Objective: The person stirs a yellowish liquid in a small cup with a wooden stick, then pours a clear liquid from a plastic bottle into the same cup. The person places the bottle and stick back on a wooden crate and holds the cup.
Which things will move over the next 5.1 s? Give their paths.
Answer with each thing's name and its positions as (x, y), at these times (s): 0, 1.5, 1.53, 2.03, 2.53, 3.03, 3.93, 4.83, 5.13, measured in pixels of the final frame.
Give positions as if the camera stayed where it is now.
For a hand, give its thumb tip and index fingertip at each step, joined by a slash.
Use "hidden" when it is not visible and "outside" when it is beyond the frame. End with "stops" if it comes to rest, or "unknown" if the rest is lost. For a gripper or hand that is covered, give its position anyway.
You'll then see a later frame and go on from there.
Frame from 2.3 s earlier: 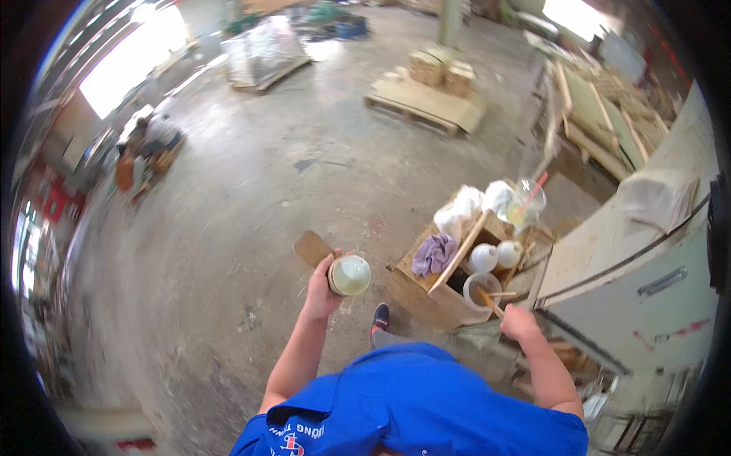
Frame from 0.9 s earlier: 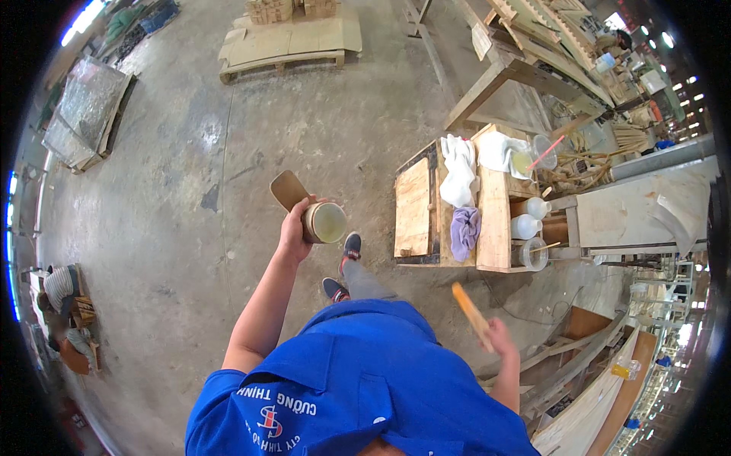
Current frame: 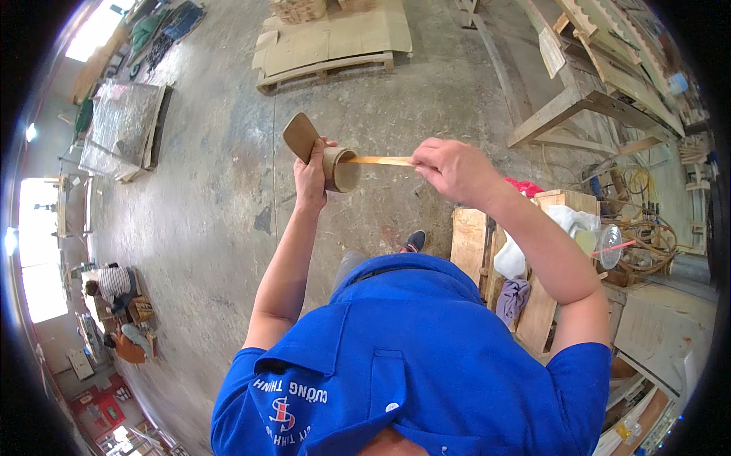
small paper cup: (340, 169) (393, 4) (394, 2) outside (448, 26) (455, 26) outside outside outside
brown sandpaper piece: (302, 136) outside outside outside outside outside outside outside outside
flat wooden stirring stick: (386, 161) (385, 17) (389, 15) (453, 21) (497, 48) (508, 58) (582, 25) outside outside
left hand: (318, 140)/(325, 139) outside outside outside outside/(477, 4) outside outside outside outside
right hand: (422, 172)/(417, 164) (397, 59)/(398, 43) (401, 59)/(402, 42) (462, 76)/(466, 66) (520, 106)/(520, 96) (548, 91)/(541, 90) (617, 85)/(610, 88) (510, 34)/(504, 18) (498, 30)/(488, 6)

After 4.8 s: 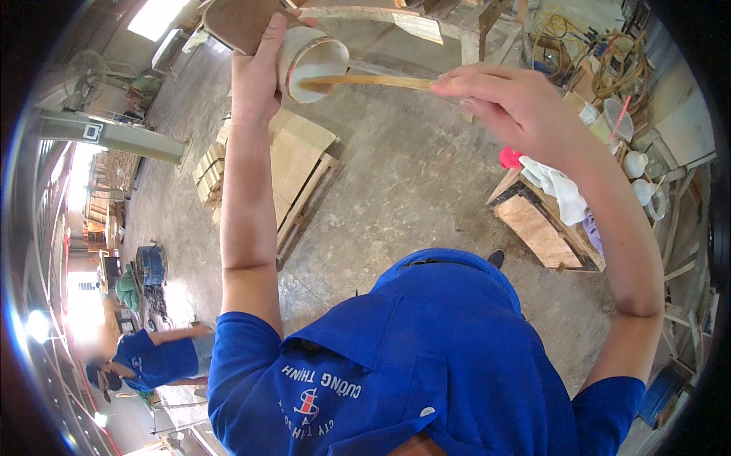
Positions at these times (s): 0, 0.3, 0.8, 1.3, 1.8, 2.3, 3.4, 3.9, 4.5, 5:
small paper cup: (312, 65) (307, 69) (312, 60) (304, 16) outside (375, 112) (515, 162) (510, 156) (508, 154) (507, 151)
brown sandpaper piece: (238, 21) (260, 19) (230, 13) outside (135, 58) (331, 122) (510, 141) (500, 135) (498, 133) (496, 128)
flat wooden stirring stick: (375, 81) (361, 88) (395, 78) (378, 107) (329, 123) (488, 111) (535, 96) (530, 111) (523, 125) hidden
pink plastic bag: (511, 157) (511, 157) (511, 157) (511, 157) (511, 157) (511, 157) (511, 157) (511, 157) (511, 157) (527, 145)
left hand: (277, 18)/(292, 11) (284, 19)/(294, 20) (271, 11)/(283, 5) outside (157, 22)/outside (344, 112)/(356, 106) (515, 143)/(521, 153) (504, 138)/(515, 144) (502, 135)/(513, 142) (500, 132)/(512, 138)
right hand: (470, 102)/(448, 89) (460, 112)/(428, 94) (484, 114)/(455, 87) (443, 145)/(418, 122) (395, 158)/(357, 145) (510, 144)/(494, 136) (552, 88)/(549, 93) (549, 102)/(547, 105) (533, 122)/(535, 126) (526, 158)/(528, 158)

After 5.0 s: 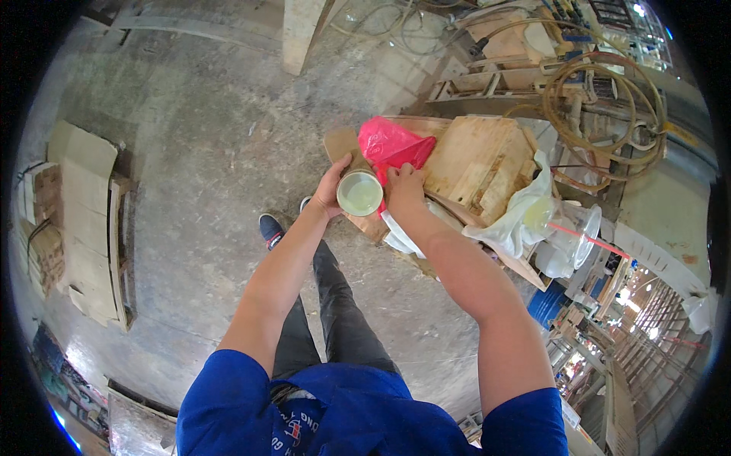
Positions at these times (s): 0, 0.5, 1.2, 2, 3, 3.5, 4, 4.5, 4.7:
small paper cup: (360, 193) (338, 191) (251, 249) (250, 278) (286, 297) (370, 306) (461, 293) (479, 286) (479, 286)
brown sandpaper piece: (342, 145) (312, 146) (214, 219) (216, 246) (270, 262) (372, 281) (459, 282) (479, 273) (479, 273)
flat wooden stirring stick: hidden hidden (384, 183) (420, 160) (455, 254) (561, 331) (569, 282) stops
pink plastic bag: (392, 146) (383, 145) (380, 156) (383, 162) (406, 155) stops
left hand: (349, 153)/(370, 162) (326, 154)/(351, 160) (230, 217)/(252, 213) (233, 246)/(254, 245) (278, 262)/(298, 262) (362, 279)/(364, 275) (452, 283)/(448, 278) (451, 286)/(447, 289) (369, 245)/(367, 242)
right hand: (393, 191)/(395, 184) (393, 186)/(395, 181) (392, 204)/(396, 198) (408, 158)/(427, 163) (480, 298)/(475, 278) (558, 358)/(557, 351) (579, 299)/(582, 292) (472, 335)/(471, 329) (438, 322)/(436, 315)

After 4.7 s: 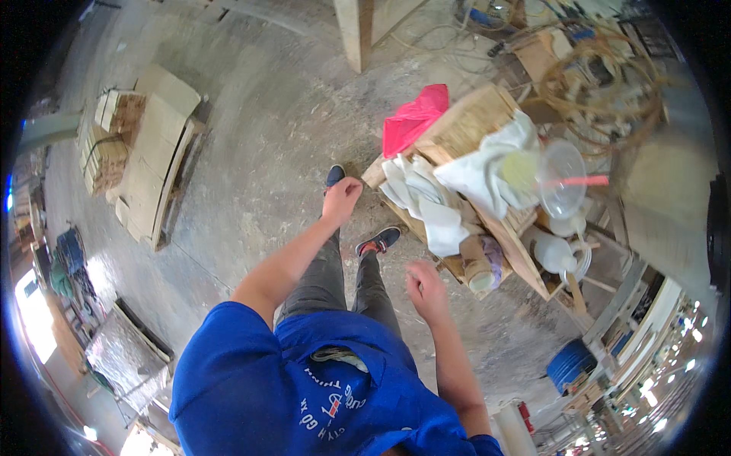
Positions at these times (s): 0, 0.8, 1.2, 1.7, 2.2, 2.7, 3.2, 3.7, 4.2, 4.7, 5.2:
pink plastic bag: (413, 119) (398, 108) (381, 116) (377, 118) (382, 123) (380, 125) (380, 124) (373, 123) (375, 124) (377, 116) (404, 125)
bunch of white cloth gloves: (423, 202) (429, 199) (433, 198) (442, 206) (446, 208) (434, 200) (431, 217) stops
left hand: (369, 192)/(369, 191) (385, 165)/(387, 158) (384, 176)/(383, 170) (386, 171)/(386, 166) (390, 172)/(391, 171) (388, 176)/(391, 174) (386, 178)/(392, 174) (385, 185)/(388, 176) (381, 181)/(387, 176) (378, 183)/(385, 174) (389, 131)/(386, 130)
right hand: (411, 277)/(409, 266) (393, 181)/(391, 175) (392, 182)/(392, 176) (411, 201)/(412, 196) (411, 208)/(412, 203) (401, 189)/(401, 180) (398, 165)/(400, 168) (395, 167)/(397, 169) (401, 176)/(402, 175) (391, 181)/(387, 174) (616, 238)/(613, 226)

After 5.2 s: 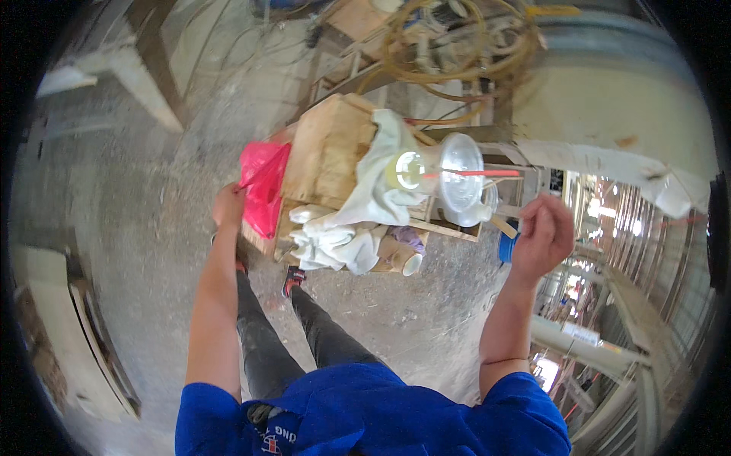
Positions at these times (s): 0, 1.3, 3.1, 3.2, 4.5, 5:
small metal blade: hidden hidden (280, 147) (280, 150) (256, 162) (257, 163)
left hand: (247, 189)/(243, 189) (257, 164)/(251, 163) (266, 155)/(266, 152) (267, 154)/(266, 151) (230, 158)/(229, 160) (250, 160)/(245, 157)
right hand: (537, 213)/(531, 205) (468, 157)/(467, 151) (268, 166)/(272, 168) (268, 167)/(273, 168) (257, 170)/(262, 180) (256, 170)/(261, 179)

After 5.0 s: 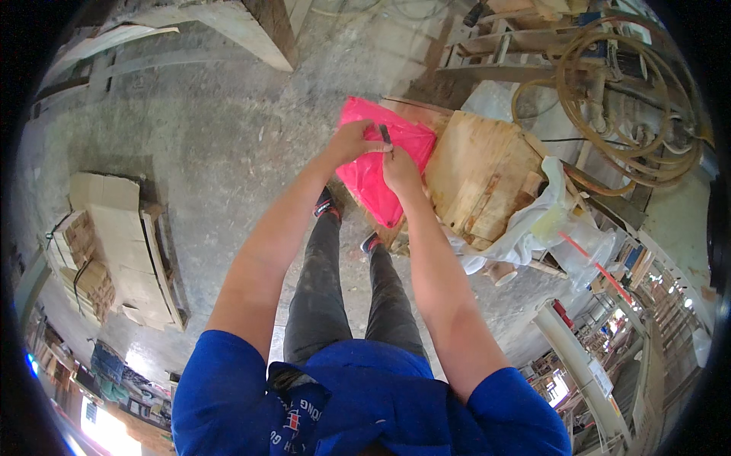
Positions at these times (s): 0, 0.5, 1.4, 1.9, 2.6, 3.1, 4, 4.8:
pink plastic bag: (383, 157) (386, 153) (376, 150) (381, 154) (372, 156) (388, 155) (381, 168) (408, 204)
small metal blade: (386, 137) (365, 148) (374, 165) (354, 172) (371, 214) (356, 194) hidden hidden
left hand: (381, 134)/(374, 127) (357, 134)/(350, 133) (340, 161)/(334, 155) (342, 183)/(339, 179) (309, 195)/(305, 190) (357, 214)/(352, 209) (341, 226)/(339, 219) (325, 214)/(325, 196)
right hand: (385, 147)/(387, 154) (369, 163)/(372, 168) (378, 179)/(382, 184) (362, 186)/(367, 190) (383, 223)/(390, 223) (367, 211)/(373, 207) (372, 246)/(374, 244) (406, 274)/(407, 273)

